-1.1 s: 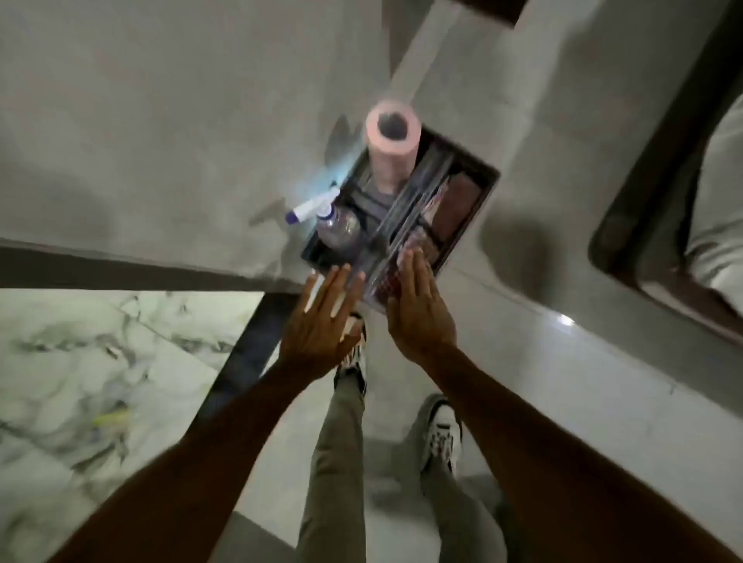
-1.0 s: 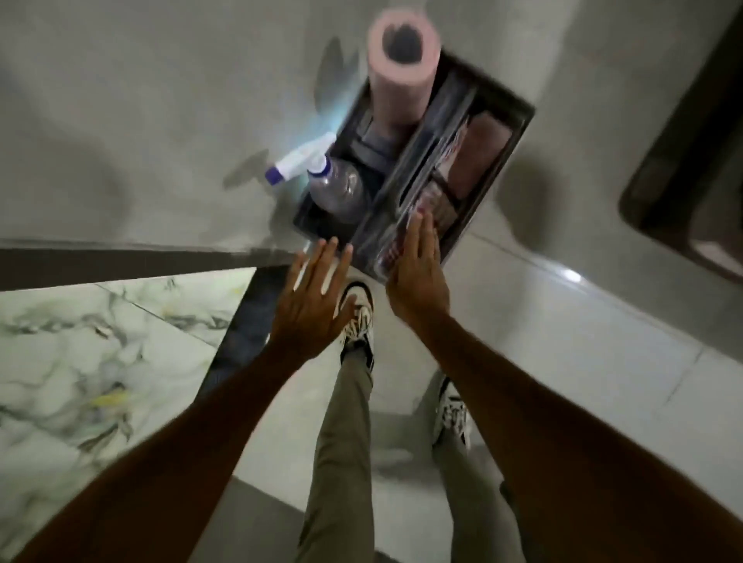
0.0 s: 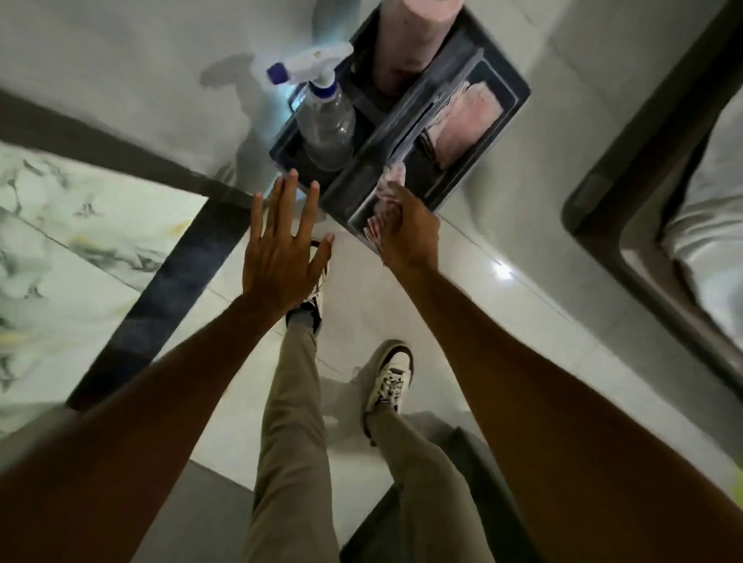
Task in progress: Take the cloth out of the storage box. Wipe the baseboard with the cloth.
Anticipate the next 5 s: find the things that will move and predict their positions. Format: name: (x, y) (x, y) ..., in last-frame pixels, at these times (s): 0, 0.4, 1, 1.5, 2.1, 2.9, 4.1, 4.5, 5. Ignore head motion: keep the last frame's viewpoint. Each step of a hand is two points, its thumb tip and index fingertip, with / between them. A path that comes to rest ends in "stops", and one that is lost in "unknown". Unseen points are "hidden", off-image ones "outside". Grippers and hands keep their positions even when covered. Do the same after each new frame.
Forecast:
crumpled pink and white cloth: (387, 203) (224, 294) (202, 264) (166, 248) (168, 256) (236, 245) (184, 293) (120, 355) (104, 365)
left hand: (333, 233)/(310, 184) (203, 376)/(158, 338) (214, 361)/(193, 345) (225, 328)/(206, 314) (220, 330)/(199, 317) (213, 331)/(194, 320) (191, 367)/(172, 365) (184, 370)/(163, 375) (184, 377)/(160, 389)
right hand: (381, 206)/(386, 184) (228, 307)/(228, 267) (202, 277)/(202, 253) (168, 259)/(160, 238) (173, 267)/(162, 246) (237, 261)/(231, 240) (197, 307)/(183, 293) (144, 359)/(121, 354) (120, 367)/(97, 361)

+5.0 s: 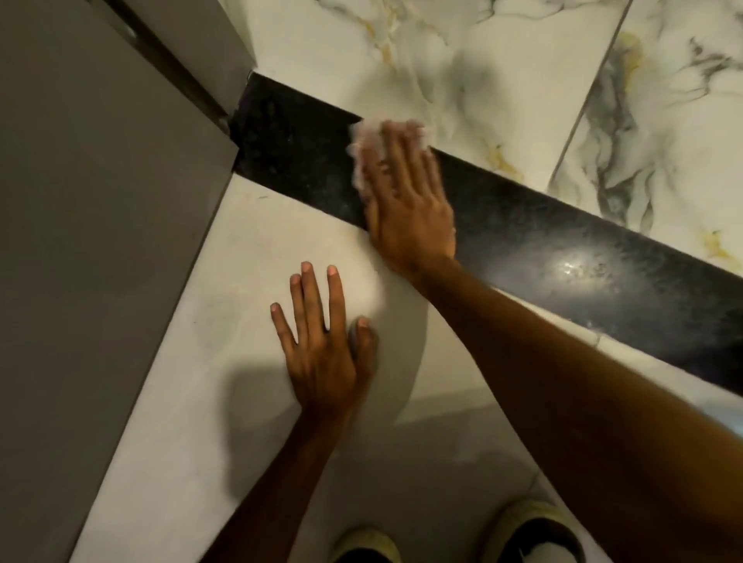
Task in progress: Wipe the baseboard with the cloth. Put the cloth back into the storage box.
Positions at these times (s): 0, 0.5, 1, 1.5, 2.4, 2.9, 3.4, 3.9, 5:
crumpled pink and white cloth: (387, 153) (411, 142) (402, 127) (382, 129) (626, 311) (688, 330) (727, 340) (724, 316) hidden
left hand: (356, 315)/(323, 272) (314, 308)/(283, 265) (312, 293)/(280, 252) (313, 292)/(278, 253) (442, 336)/(435, 279) (526, 375)/(547, 320) stops
right hand: (372, 184)/(381, 133) (387, 167)/(406, 117) (375, 150)/(394, 100) (359, 158)/(375, 109) (589, 339)/(618, 303) (650, 361)/(683, 321) (678, 360)/(719, 327) (672, 341)/(710, 308) unknown

